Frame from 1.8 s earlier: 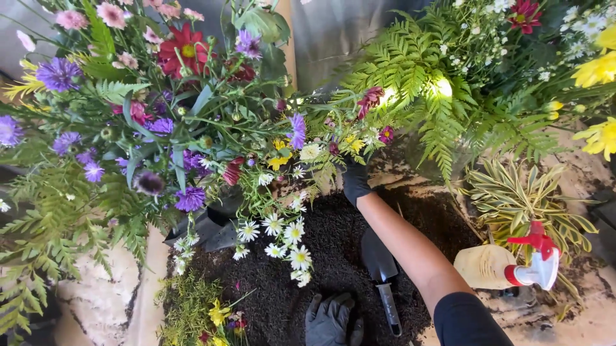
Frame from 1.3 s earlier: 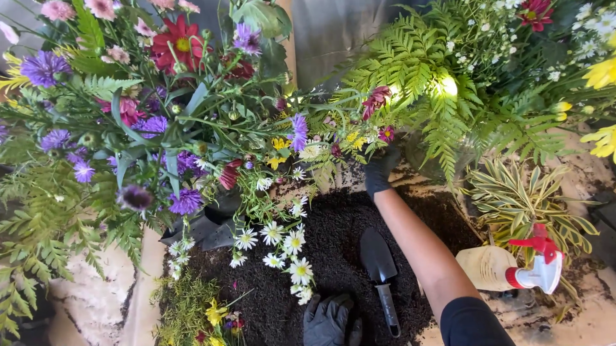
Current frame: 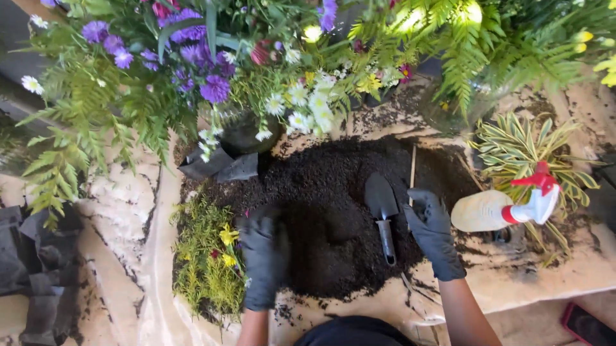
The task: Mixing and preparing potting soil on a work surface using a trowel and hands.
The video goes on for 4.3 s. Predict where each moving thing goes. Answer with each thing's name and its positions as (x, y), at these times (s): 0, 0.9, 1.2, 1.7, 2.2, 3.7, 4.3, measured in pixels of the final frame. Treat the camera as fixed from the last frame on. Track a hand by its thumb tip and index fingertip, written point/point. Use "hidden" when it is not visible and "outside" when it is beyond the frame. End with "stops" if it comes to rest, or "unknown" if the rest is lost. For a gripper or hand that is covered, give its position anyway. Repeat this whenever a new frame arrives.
black garden trowel: (382, 211) (382, 211) (382, 211) (397, 207) (434, 173) (397, 143) (427, 198)
thin wooden stick: (412, 183) (440, 192) (449, 206) (450, 193) stops
pile of dark potting soil: (322, 216) (322, 216) (322, 216) (333, 212) (338, 207) (331, 210) (332, 215)
left hand: (279, 227)/(279, 212) (253, 280)/(257, 271) (238, 284)/(236, 268) (319, 253)/(309, 231) (323, 237)/(310, 209) (320, 241)/(301, 212) (319, 241)/(299, 212)
right hand: (408, 206)/(412, 193) (442, 221)/(446, 207) (426, 234)/(432, 224) (414, 227)/(421, 204) (444, 179)/(437, 189) (405, 154)/(407, 155) (438, 220)/(437, 209)

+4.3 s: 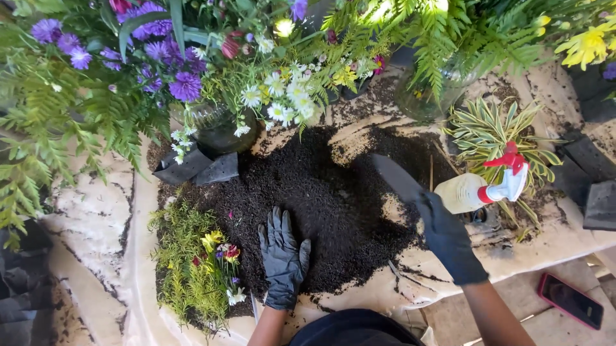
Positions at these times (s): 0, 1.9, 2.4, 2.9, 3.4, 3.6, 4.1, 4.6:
black garden trowel: (409, 187) (350, 130) (354, 132) (359, 133) (364, 135) (367, 168) (407, 195) (380, 206)
right hand: (420, 208)/(419, 197) (361, 130)/(375, 122) (339, 154)/(330, 144) (312, 147)/(312, 136) (382, 138)/(375, 141) (371, 174)/(378, 184) (410, 212)/(419, 214) (387, 233)/(392, 230)

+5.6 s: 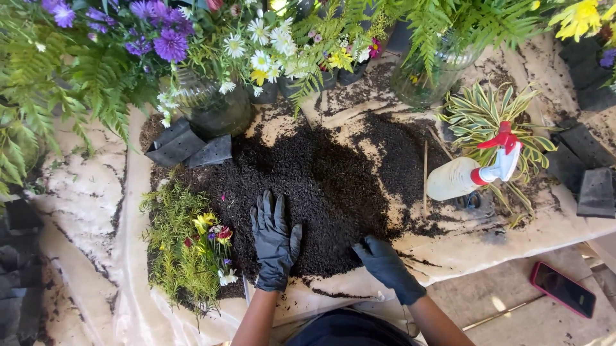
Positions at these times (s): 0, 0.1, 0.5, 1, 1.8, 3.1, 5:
black garden trowel: (354, 240) (359, 244) (351, 190) (402, 277) (326, 229) (319, 239) (349, 198)
pile of dark potting soil: (313, 202) (314, 201) (315, 201) (315, 198) (306, 199) (305, 192) (301, 194)
left hand: (298, 223)/(280, 196) (298, 224)/(280, 196) (298, 225)/(277, 195) (297, 221)/(281, 196) (277, 238)/(266, 203) (254, 230)/(261, 199) (289, 244)/(272, 214)
right hand: (355, 245)/(363, 252) (361, 246)/(369, 253) (366, 210)/(374, 196) (414, 281)/(426, 290) (343, 244)/(349, 253) (331, 259)/(330, 236) (360, 223)/(354, 222)

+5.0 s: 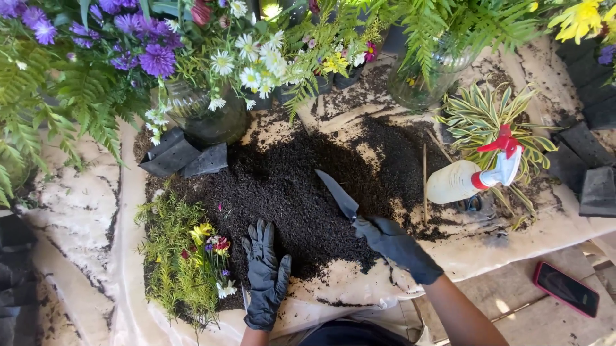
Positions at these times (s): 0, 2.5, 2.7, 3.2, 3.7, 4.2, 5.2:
black garden trowel: (346, 205) (335, 183) (349, 195) (358, 198) (360, 198) (367, 188) (390, 185)
pile of dark potting soil: (298, 202) (300, 202) (303, 206) (305, 207) (307, 207) (310, 205) (315, 206)
left hand: (286, 255)/(269, 225) (287, 308)/(273, 285) (274, 215)/(264, 192) (260, 147)/(268, 131) (291, 160)/(297, 150) (294, 164)/(298, 161) (290, 174)/(297, 177)
right hand: (359, 230)/(353, 229) (361, 203)/(358, 185) (377, 224)/(373, 200) (378, 223)/(380, 205) (377, 224)/(380, 208) (380, 220)/(383, 201) (407, 206)/(400, 208)

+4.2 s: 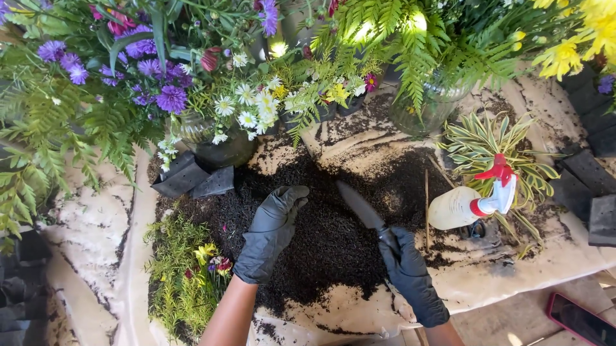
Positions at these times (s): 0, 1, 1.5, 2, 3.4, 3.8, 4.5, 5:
black garden trowel: (371, 216) (392, 214) (376, 240) (383, 198) (418, 233) (369, 232) (378, 263) (392, 211)
left hand: (298, 192)/(302, 189) (295, 201)/(302, 204) (301, 210)/(302, 210) (302, 210)/(301, 210) (305, 220)/(295, 198) (306, 224)/(295, 199) (308, 225)/(300, 199) (308, 233)/(293, 197)
right hand: (383, 249)/(386, 230) (411, 236)/(403, 238) (381, 289)/(382, 274) (377, 218)/(385, 220) (424, 267)/(429, 251) (377, 272)/(378, 258) (374, 299)/(371, 287) (394, 251)/(399, 231)

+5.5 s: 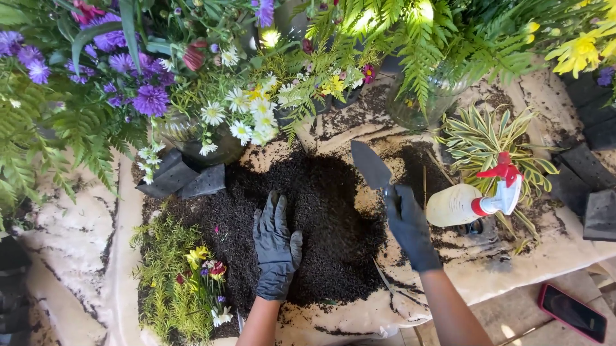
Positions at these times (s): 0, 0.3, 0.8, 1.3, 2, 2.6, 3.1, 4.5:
black garden trowel: (378, 176) (344, 164) (324, 143) (326, 174) (397, 198) stops
pile of dark potting soil: (316, 229) (316, 227) (314, 229) (314, 231) (319, 232) (318, 230) (314, 246) (312, 242)
left hand: (299, 230)/(282, 198) (301, 230)/(283, 197) (302, 232)/(278, 200) (299, 232)/(269, 204) (308, 268)/(283, 198) (308, 248)/(298, 194) (295, 220)/(297, 171) (308, 224)/(296, 180)
right hand: (387, 192)/(388, 194) (354, 187)/(353, 181) (332, 151)/(333, 148) (345, 187)/(339, 168) (338, 263)/(353, 196) (322, 225)/(318, 188) (320, 219)/(305, 183) (318, 217)/(304, 193)

